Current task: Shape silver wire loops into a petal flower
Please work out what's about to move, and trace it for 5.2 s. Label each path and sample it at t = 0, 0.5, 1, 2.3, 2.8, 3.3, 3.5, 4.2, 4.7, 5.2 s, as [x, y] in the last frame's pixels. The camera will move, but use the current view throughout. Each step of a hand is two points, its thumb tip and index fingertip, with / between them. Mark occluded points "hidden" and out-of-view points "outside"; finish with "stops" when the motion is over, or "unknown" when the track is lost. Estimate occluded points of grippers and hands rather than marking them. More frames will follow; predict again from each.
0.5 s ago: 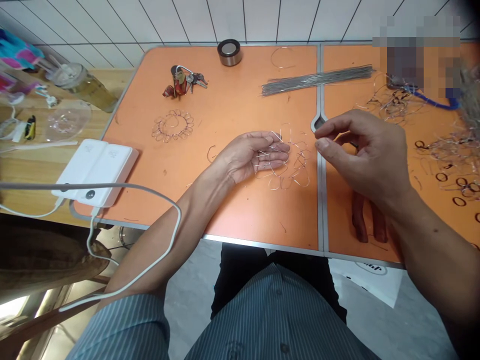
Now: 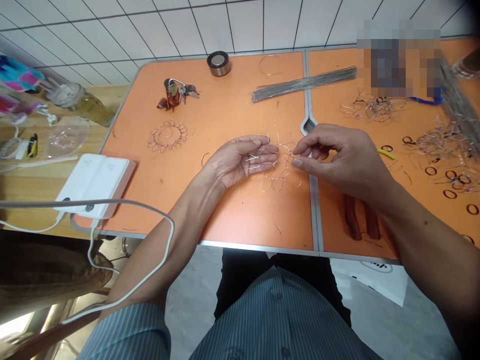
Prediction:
left hand: [263, 144]/[267, 141] [264, 142]/[269, 140] [254, 137]/[262, 131] [256, 142]/[262, 140] stops
right hand: [292, 160]/[297, 158] [290, 159]/[297, 161] [301, 147]/[303, 139] [291, 159]/[286, 151] [284, 171]/[286, 158] [290, 166]/[286, 150] [292, 169]/[285, 151] [286, 170]/[285, 156] [288, 171]/[284, 155] [321, 136]/[307, 123]

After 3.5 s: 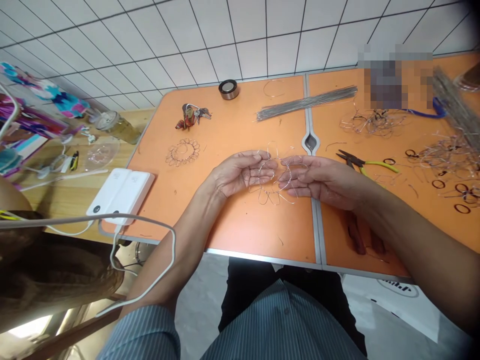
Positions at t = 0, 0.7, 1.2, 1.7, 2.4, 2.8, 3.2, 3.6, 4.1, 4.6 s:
right hand: [292, 182]/[286, 165] [287, 183]/[286, 170] [289, 184]/[285, 169] [318, 152]/[305, 141] [298, 173]/[277, 181] [302, 173]/[284, 183] [313, 171]/[299, 182] [299, 174]/[294, 170] [282, 176]/[287, 166] [285, 183]/[288, 164]

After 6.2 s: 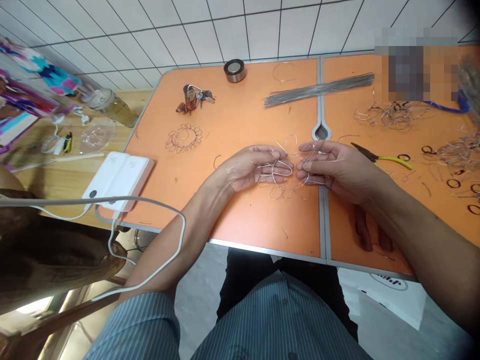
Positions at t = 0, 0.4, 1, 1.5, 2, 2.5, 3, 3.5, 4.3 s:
silver wire flower with looped petals: [289, 170] [289, 166] [287, 168] [286, 166] [284, 164] [285, 164] [285, 160] [282, 148] [292, 160]
left hand: [284, 154]/[285, 156] [285, 155]/[288, 158] [282, 152]/[286, 156] [282, 152]/[284, 156] [281, 151]/[283, 155] [281, 154]/[284, 158] [280, 151]/[281, 153] [275, 142]/[278, 143] [291, 151]/[289, 155]
right hand: [295, 169]/[303, 150] [299, 161]/[304, 149] [298, 164]/[303, 147] [301, 161]/[304, 148] [297, 161]/[302, 148] [295, 166]/[304, 148] [298, 152]/[305, 146] [301, 144]/[311, 140] [318, 145]/[319, 136]

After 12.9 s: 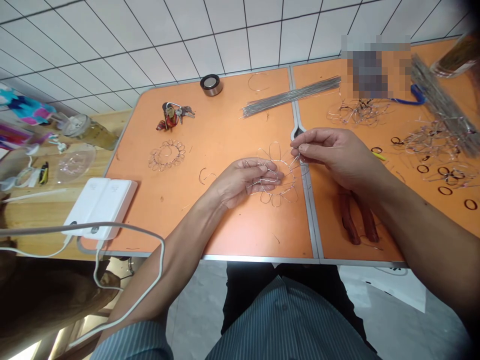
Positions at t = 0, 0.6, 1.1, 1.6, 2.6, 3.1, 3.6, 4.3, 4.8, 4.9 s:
right hand: [292, 150]/[292, 147] [290, 153]/[292, 149] [289, 150]/[292, 152] [288, 144]/[292, 153] [290, 148]/[296, 154] [292, 148]/[297, 156] stops

